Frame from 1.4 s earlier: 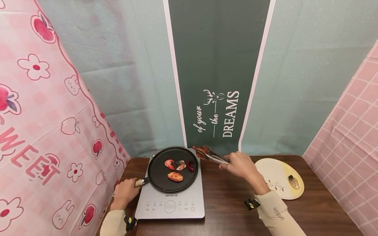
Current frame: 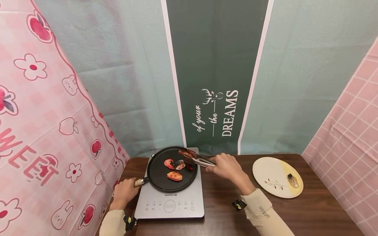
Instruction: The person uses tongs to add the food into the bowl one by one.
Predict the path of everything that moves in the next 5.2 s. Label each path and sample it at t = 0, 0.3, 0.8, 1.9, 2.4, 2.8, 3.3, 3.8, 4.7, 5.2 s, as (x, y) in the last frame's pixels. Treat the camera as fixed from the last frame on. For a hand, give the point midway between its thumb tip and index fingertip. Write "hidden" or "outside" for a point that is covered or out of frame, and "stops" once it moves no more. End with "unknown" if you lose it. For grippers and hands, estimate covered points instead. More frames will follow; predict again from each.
metal tongs: (200, 160) (196, 161) (190, 163) (181, 166) (177, 169) (175, 171) (174, 174) stops
reddish-brown chicken drumstick: (186, 154) (182, 156) (177, 158) (167, 162) (162, 165) (161, 169) (161, 171) (160, 172) stops
right hand: (212, 169) (209, 172) (205, 173) (194, 176) (190, 177) (188, 180) (188, 183) (188, 184) stops

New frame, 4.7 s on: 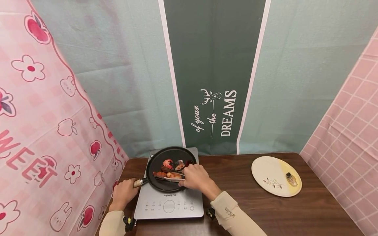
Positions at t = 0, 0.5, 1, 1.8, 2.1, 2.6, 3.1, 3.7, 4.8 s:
metal tongs: (173, 176) (174, 176) (174, 177) (181, 173) (184, 172) (190, 170) (198, 168) (206, 167) (220, 167)
right hand: (187, 185) (186, 186) (185, 184) (191, 179) (195, 178) (202, 176) (210, 176) (219, 174) (233, 175)

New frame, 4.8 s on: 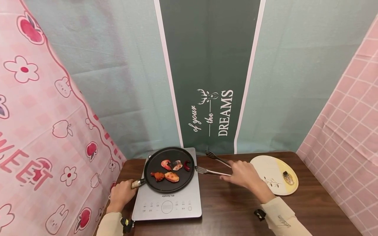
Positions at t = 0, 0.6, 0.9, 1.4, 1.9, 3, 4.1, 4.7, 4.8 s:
metal tongs: (218, 167) (225, 166) (230, 167) (236, 166) (243, 166) (258, 167) (278, 171) (286, 174) (288, 174)
right hand: (231, 174) (238, 175) (242, 175) (248, 176) (255, 175) (271, 174) (292, 179) (301, 184) (303, 185)

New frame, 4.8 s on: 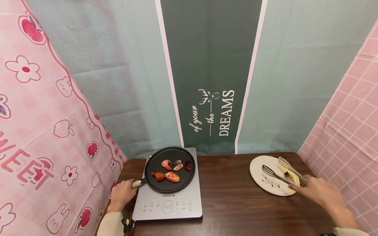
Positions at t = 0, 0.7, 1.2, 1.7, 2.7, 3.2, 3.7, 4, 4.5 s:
metal tongs: (289, 175) (298, 179) (304, 184) (304, 185) (303, 185) (303, 185) (301, 184) (299, 182) (295, 178)
gray and beige oyster: (289, 177) (289, 177) (289, 177) (289, 177) (289, 176) (289, 176) (287, 174) (285, 172) (280, 167)
right hand: (305, 186) (315, 194) (321, 199) (323, 200) (317, 196) (318, 196) (316, 194) (314, 191) (309, 187)

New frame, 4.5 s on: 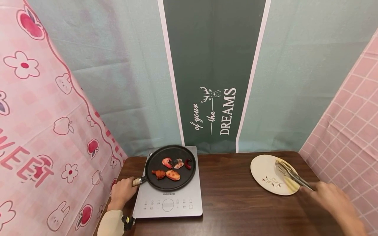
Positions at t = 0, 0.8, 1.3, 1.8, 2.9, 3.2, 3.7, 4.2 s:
metal tongs: (296, 178) (284, 170) (277, 167) (268, 162) (247, 155) (242, 155) (232, 154) (220, 155)
gray and beige oyster: (282, 167) (269, 160) (263, 157) (254, 152) (235, 147) (229, 146) (219, 145) (207, 148)
right hand: (310, 187) (296, 179) (289, 174) (280, 169) (259, 166) (254, 165) (244, 163) (232, 164)

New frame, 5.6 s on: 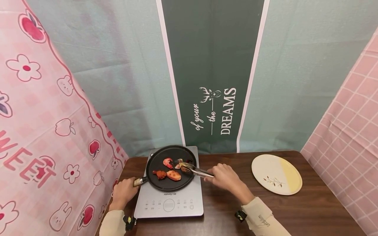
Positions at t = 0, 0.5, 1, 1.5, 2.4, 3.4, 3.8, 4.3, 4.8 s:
metal tongs: (198, 171) (198, 174) (198, 174) (200, 174) (201, 170) (226, 168) (235, 167) (242, 166) (256, 168)
right hand: (212, 181) (211, 184) (212, 184) (213, 184) (214, 178) (237, 174) (246, 174) (255, 177) (268, 178)

